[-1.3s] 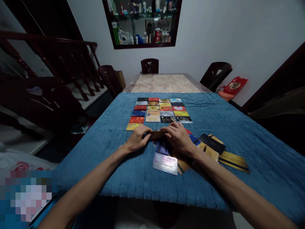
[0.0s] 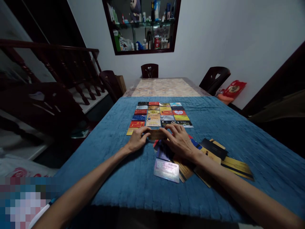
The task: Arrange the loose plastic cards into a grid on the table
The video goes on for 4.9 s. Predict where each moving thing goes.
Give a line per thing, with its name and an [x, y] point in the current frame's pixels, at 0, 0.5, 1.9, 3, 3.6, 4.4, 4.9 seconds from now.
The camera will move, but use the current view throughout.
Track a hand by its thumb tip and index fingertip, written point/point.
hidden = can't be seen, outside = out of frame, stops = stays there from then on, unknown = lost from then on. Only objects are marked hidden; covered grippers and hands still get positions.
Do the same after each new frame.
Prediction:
gold card: [157, 135] [159, 129] [154, 108] stops
left hand: [148, 134]/[152, 131] [151, 134]/[155, 125] [149, 111]/[151, 109] [150, 109]/[151, 110] [150, 109]/[151, 110] [150, 113]/[151, 113] [153, 124]/[155, 124]
right hand: [164, 137]/[158, 129] [164, 134]/[163, 125] [158, 111]/[158, 109] [158, 110]/[158, 109] [158, 109]/[158, 109] [161, 111]/[160, 113] [164, 121]/[162, 123]

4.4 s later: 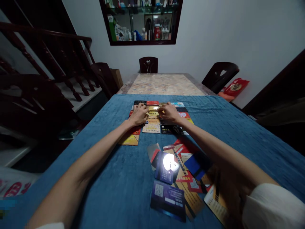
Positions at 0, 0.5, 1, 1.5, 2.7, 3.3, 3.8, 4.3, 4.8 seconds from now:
dark blue card with white text: [165, 167] [165, 167] [165, 167] [164, 167] [162, 163] [164, 156] [164, 149] stops
left hand: [147, 115]/[149, 114] [150, 130]/[153, 129] [159, 151]/[161, 148] [160, 156]/[162, 154] [160, 175]/[159, 161] [157, 162]/[158, 161] [154, 153]/[160, 151] stops
right hand: [161, 113]/[159, 114] [164, 126]/[162, 128] [169, 157]/[162, 157] [170, 170]/[161, 157] [174, 167]/[166, 158] [174, 157]/[166, 152] [173, 149]/[166, 146] [172, 150]/[169, 150] [174, 147]/[172, 148]

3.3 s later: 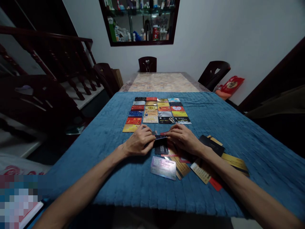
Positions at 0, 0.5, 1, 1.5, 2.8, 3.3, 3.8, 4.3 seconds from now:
dark blue card with white text: [161, 138] [161, 134] [161, 134] [160, 132] [158, 136] stops
left hand: [154, 141]/[156, 142] [152, 135]/[157, 135] [152, 135]/[157, 134] [152, 135]/[157, 133] [149, 138]/[152, 138] [149, 136]/[154, 131] [151, 139]/[155, 131] [151, 139]/[155, 131]
right hand: [168, 138]/[162, 136] [169, 134]/[162, 132] [167, 135]/[165, 135] [168, 130]/[167, 131] [166, 135]/[163, 135] [166, 134]/[162, 132] [166, 135]/[162, 131] [166, 139]/[161, 129]

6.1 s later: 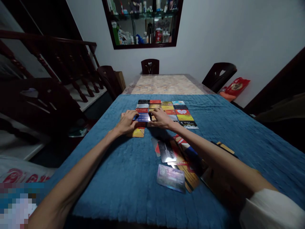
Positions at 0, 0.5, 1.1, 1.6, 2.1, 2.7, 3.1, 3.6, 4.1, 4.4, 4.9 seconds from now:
left hand: [137, 122]/[140, 117] [133, 120]/[136, 116] [134, 120]/[136, 117] [133, 120]/[136, 117] [134, 117]/[136, 118] [150, 131]/[153, 132] [158, 146]/[166, 147] [158, 151]/[163, 150] [157, 154]/[163, 148] [157, 155]/[162, 148] [158, 154]/[160, 152]
right hand: [149, 123]/[148, 114] [144, 120]/[144, 114] [143, 121]/[143, 115] [144, 121]/[144, 117] [148, 119]/[147, 115] [164, 129]/[163, 130] [165, 150]/[167, 146] [168, 149]/[167, 143] [171, 161]/[166, 146] [171, 164]/[165, 146] [173, 158]/[169, 151]

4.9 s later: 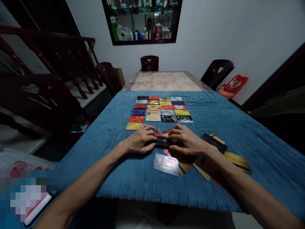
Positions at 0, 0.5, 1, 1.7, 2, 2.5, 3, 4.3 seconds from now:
black card with white text: [163, 141] [162, 135] [163, 133] [161, 133] [161, 132] [160, 132] [161, 132] [146, 98]
left hand: [155, 144]/[157, 143] [155, 135]/[157, 136] [153, 132]/[159, 131] [152, 132]/[159, 129] [152, 133]/[158, 129] [153, 138]/[158, 126] [154, 138]/[158, 126] [140, 103]/[143, 96]
right hand: [169, 148]/[165, 142] [169, 135]/[164, 134] [170, 132]/[164, 130] [168, 136]/[162, 128] [167, 137]/[162, 127] [167, 137]/[163, 126] [168, 137]/[163, 125] [152, 103]/[149, 96]

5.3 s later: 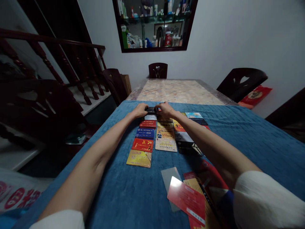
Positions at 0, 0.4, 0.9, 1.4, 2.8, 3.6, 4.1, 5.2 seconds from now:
glossy red card: [186, 199] [186, 199] [186, 199] [186, 199] [186, 199] [187, 199] [183, 197] [188, 186]
left hand: [145, 113]/[149, 110] [145, 113]/[149, 110] [145, 113]/[149, 111] [145, 113]/[148, 111] [157, 133]/[160, 135] [177, 185]/[180, 185] [178, 205]/[184, 190] [179, 188]/[181, 188]
right hand: [157, 113]/[154, 108] [157, 113]/[154, 109] [157, 113]/[154, 110] [158, 113]/[154, 111] [173, 127]/[170, 129] [189, 181]/[188, 179] [193, 212]/[185, 193] [201, 192]/[190, 182]

